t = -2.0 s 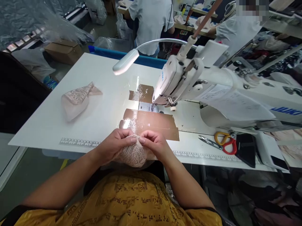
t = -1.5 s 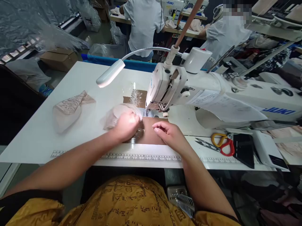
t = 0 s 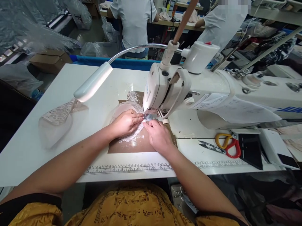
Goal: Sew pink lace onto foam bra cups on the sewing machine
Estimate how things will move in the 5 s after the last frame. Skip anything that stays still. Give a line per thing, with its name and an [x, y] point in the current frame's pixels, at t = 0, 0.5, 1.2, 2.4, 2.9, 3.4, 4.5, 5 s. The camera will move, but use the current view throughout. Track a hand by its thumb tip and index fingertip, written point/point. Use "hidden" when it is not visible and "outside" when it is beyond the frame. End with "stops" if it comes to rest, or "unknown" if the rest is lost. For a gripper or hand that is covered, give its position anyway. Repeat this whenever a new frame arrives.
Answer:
pink lace-covered foam bra cup: [126, 121] [126, 118] [108, 115] [108, 115] [108, 115] [64, 121] [72, 114] [72, 114]
pink lace-covered foam bra cup: [58, 123] [58, 123] [55, 122] [112, 181] [128, 186] hidden [128, 183] [131, 165]
left hand: [141, 123]/[145, 119] [140, 122]/[145, 115] [97, 121]/[93, 106] [108, 174]/[108, 179] [125, 146]/[125, 141] [94, 156]/[93, 127] [107, 200]/[120, 174] [100, 166]/[119, 158]
right hand: [151, 129]/[143, 124] [152, 129]/[144, 124] [154, 135]/[152, 141] [119, 180]/[121, 151] [136, 168]/[139, 168] unknown

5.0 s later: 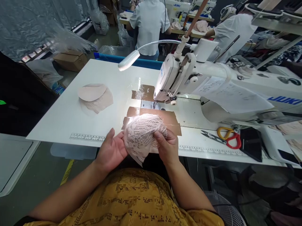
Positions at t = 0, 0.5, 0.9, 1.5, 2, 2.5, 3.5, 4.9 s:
pink lace-covered foam bra cup: [143, 135] [147, 139] [138, 148] [137, 146] [141, 143] [122, 104] [138, 108] [139, 122]
left hand: [120, 129]/[133, 130] [123, 152]/[127, 139] [136, 149]/[127, 148] [141, 133]/[139, 139] [146, 131]/[145, 135] [112, 86]/[111, 90] [154, 111]/[155, 111] [145, 117]/[152, 115]
right hand: [153, 133]/[150, 134] [149, 139]/[150, 135] [141, 140]/[143, 143] [144, 130]/[148, 135] [148, 127]/[150, 131] [167, 117]/[164, 117] [161, 116]/[153, 112] [160, 116]/[152, 114]

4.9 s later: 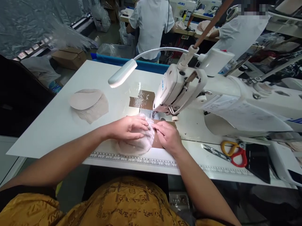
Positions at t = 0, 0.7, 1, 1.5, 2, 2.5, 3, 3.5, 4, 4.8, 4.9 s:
pink lace-covered foam bra cup: [136, 136] [137, 137] [136, 137] [140, 139] [136, 134] [134, 127] [132, 129] [131, 131] [131, 129] [132, 125] [132, 123]
left hand: [143, 133]/[150, 129] [144, 119]/[136, 113] [138, 110]/[138, 109] [150, 129]/[153, 122] [145, 125]/[153, 118] [148, 132]/[146, 130] [145, 129]/[143, 132] [151, 141]/[154, 136] [150, 138]/[154, 135] [144, 127]/[153, 122] [144, 125]/[153, 121]
right hand: [159, 129]/[150, 126] [158, 132]/[150, 130] [159, 132]/[151, 131] [161, 130]/[153, 125] [159, 129]/[152, 124] [162, 128]/[154, 126] [158, 142]/[151, 138] [158, 145]/[151, 139] [162, 140]/[154, 135] [158, 136]/[153, 136] [157, 135]/[153, 135]

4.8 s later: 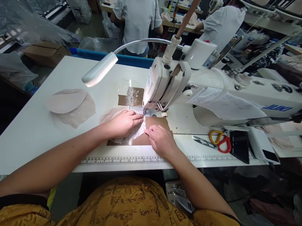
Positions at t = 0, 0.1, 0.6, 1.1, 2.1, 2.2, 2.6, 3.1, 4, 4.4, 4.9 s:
pink lace-covered foam bra cup: [123, 124] [123, 122] [122, 114] [123, 110] [128, 126] [128, 129] [127, 128] [127, 125] [127, 122] stops
left hand: [135, 125]/[144, 120] [135, 124]/[144, 118] [136, 123]/[144, 119] [137, 118]/[144, 118] [135, 118]/[132, 117] [136, 120]/[132, 120] [139, 125]/[144, 120] [137, 123]/[144, 117] [128, 114]/[131, 113] [131, 119]/[132, 115] [132, 120]/[133, 117]
right hand: [150, 133]/[145, 133] [148, 132]/[145, 132] [149, 127]/[143, 125] [149, 124]/[143, 119] [151, 121]/[145, 119] [151, 121]/[145, 119] [150, 122]/[145, 119] [148, 123]/[143, 120] [141, 134]/[138, 133] [150, 125]/[143, 123] [151, 125]/[143, 122]

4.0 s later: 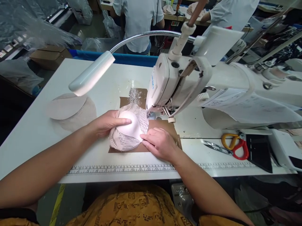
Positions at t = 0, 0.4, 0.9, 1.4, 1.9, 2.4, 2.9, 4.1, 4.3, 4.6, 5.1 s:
pink lace-covered foam bra cup: [129, 127] [129, 125] [130, 125] [132, 121] [131, 118] [131, 116] [129, 117] stops
left hand: [130, 119]/[133, 117] [134, 125]/[134, 119] [134, 125]/[135, 121] [133, 120]/[133, 115] [131, 117]/[131, 110] [129, 115]/[130, 108] [126, 119]/[127, 112] [138, 124]/[136, 126] [137, 123]/[136, 125] [142, 128]/[144, 125] [143, 130]/[146, 125]
right hand: [144, 140]/[142, 138] [154, 129]/[147, 127] [155, 129]/[147, 126] [155, 126]/[148, 121] [155, 126]/[147, 121] [154, 129]/[145, 126] [154, 127]/[146, 123] [155, 128]/[146, 125] stops

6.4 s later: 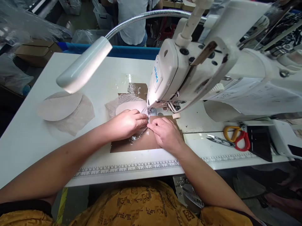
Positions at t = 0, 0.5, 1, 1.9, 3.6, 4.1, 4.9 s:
pink lace-covered foam bra cup: [67, 112] [67, 112] [67, 112] [67, 112] [85, 156] [137, 145] [146, 161]
pink lace-covered foam bra cup: [128, 114] [128, 111] [127, 108] [126, 104] [115, 100] stops
left hand: [145, 128]/[147, 125] [145, 122]/[148, 118] [143, 127]/[147, 122] [144, 120]/[147, 116] [82, 143]/[89, 129] [134, 124]/[133, 124] [142, 143]/[138, 138]
right hand: [154, 127]/[147, 126] [154, 126]/[147, 123] [160, 122]/[151, 116] [157, 122]/[149, 117] [156, 125]/[149, 122] [150, 137]/[150, 140] [164, 129]/[161, 134]

